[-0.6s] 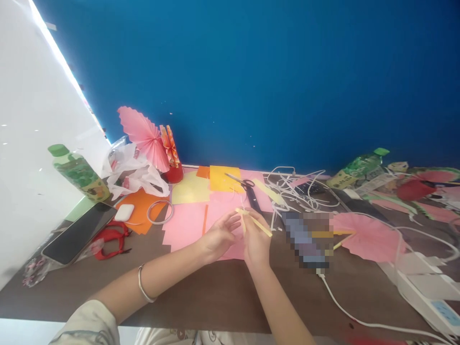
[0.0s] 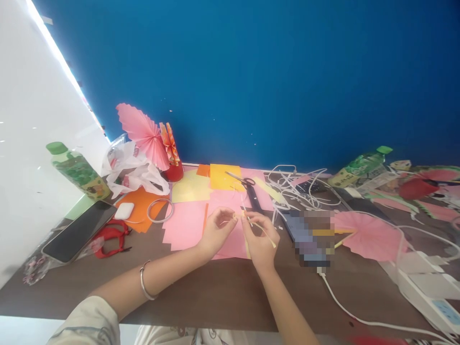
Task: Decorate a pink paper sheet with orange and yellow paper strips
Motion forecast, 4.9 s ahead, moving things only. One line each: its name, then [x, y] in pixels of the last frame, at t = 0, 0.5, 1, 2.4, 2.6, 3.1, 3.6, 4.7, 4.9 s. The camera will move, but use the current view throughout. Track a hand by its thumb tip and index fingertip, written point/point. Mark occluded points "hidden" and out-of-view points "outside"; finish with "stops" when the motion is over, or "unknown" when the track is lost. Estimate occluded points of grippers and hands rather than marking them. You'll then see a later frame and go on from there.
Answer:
pale yellow paper strip: [257, 225] [250, 214] [222, 224] [215, 219] [213, 220] [213, 224] [212, 225] [213, 229] [213, 229]
left hand: [239, 219]/[232, 215] [237, 217]/[232, 218] [236, 222]/[232, 220] [207, 257]/[208, 232] [206, 258]/[206, 236] [205, 259]/[206, 236] [205, 258]/[205, 235] stops
right hand: [245, 219]/[250, 223] [242, 220]/[256, 213] [238, 223]/[237, 217] [207, 220]/[210, 220] [205, 223]/[209, 223] [205, 225]/[209, 226] [204, 225]/[209, 228] [210, 229]/[208, 228] [209, 229]/[208, 228]

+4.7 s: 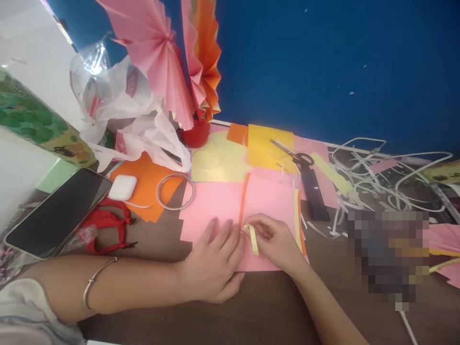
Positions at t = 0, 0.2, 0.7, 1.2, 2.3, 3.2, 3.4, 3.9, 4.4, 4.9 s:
pale yellow paper strip: [252, 231] [252, 231] [252, 232] [251, 230] [249, 227] [246, 223] [246, 222] [245, 214] stops
left hand: [241, 275]/[245, 237] [241, 274]/[244, 237] [240, 272]/[244, 237] [239, 270]/[244, 237] [237, 272]/[243, 240] [234, 271]/[240, 248] stops
right hand: [247, 230]/[244, 227] [247, 230]/[245, 228] [246, 230]/[245, 229] [246, 223]/[243, 226] [246, 219]/[246, 222] [249, 218]/[248, 220] [250, 217]/[248, 217] [250, 206]/[248, 208] [246, 204]/[244, 206] [247, 197]/[247, 201]

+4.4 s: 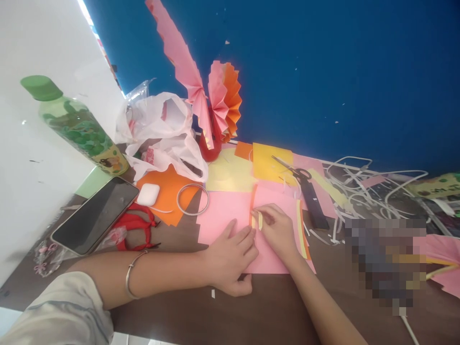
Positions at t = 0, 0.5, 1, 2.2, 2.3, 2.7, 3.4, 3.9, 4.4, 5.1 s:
pale yellow paper strip: [254, 219] [254, 218] [253, 216] [257, 229] [257, 229] [258, 231] [256, 226] stops
pink paper sheet with orange and yellow borders: [276, 215] [276, 215] [276, 215] [279, 222] [279, 222] [282, 225] stops
left hand: [249, 276]/[251, 252] [248, 274]/[251, 252] [248, 274]/[252, 252] [255, 261]/[260, 229] [255, 261]/[260, 228] [255, 260]/[261, 228] [254, 261]/[259, 229] [255, 262]/[260, 230] [255, 262]/[260, 230] [257, 267]/[261, 231]
right hand: [255, 212]/[254, 214] [256, 206]/[256, 210] [256, 201]/[258, 203] [263, 220]/[259, 225] [264, 221]/[259, 226] [266, 225]/[263, 230] [258, 210]/[256, 214] stops

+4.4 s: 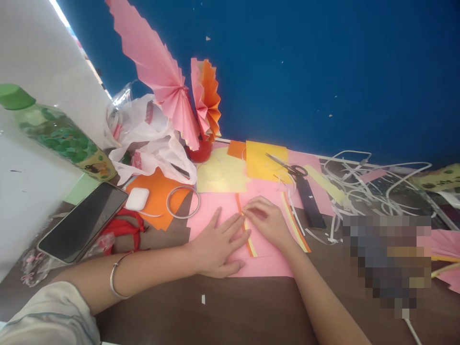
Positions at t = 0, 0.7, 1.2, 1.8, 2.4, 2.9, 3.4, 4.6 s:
right hand: [248, 210]/[246, 213] [247, 210]/[247, 213] [247, 208]/[246, 210] [245, 201]/[244, 200] [246, 207]/[248, 208] [247, 212]/[249, 215] [248, 213]/[250, 217] [243, 204]/[244, 207]

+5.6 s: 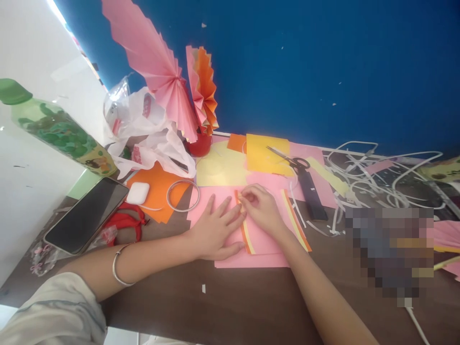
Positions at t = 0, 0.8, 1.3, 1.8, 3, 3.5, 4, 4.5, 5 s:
pale yellow paper strip: [245, 224] [242, 223] [242, 223] [242, 223] [253, 231] [260, 237] [262, 231] [256, 230] [256, 230]
right hand: [243, 197]/[243, 199] [241, 190]/[242, 193] [242, 190]/[241, 192] [241, 190]/[240, 192] [239, 190]/[242, 188] [242, 192]/[242, 190] [241, 192]/[242, 192] [261, 194]/[260, 187] [311, 202]/[304, 200]

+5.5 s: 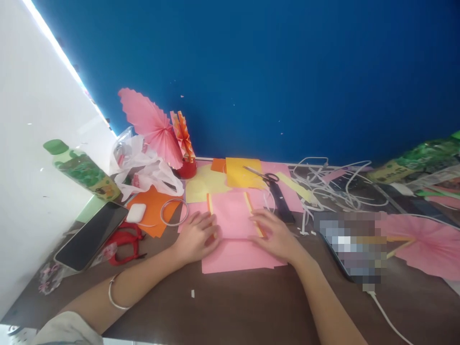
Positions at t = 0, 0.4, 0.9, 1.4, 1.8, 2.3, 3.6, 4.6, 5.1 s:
pale yellow paper strip: [212, 210] [213, 204] [212, 202] [211, 201] stops
pink paper sheet with orange and yellow borders: [231, 216] [230, 209] [229, 206] [228, 206] [229, 205] stops
left hand: [217, 235]/[219, 230] [210, 226]/[215, 226] [211, 224]/[211, 224] [210, 221]/[208, 224] [208, 219]/[206, 222] [207, 218]/[204, 223] [227, 248]/[219, 221] [224, 247]/[220, 220] [222, 246]/[220, 221]
right hand: [252, 232]/[250, 221] [248, 232]/[246, 234] [249, 228]/[246, 229] [248, 226]/[251, 230] [248, 223]/[252, 228] [247, 223]/[253, 228] [247, 218]/[250, 222] [244, 237]/[227, 223] [263, 240]/[244, 225]

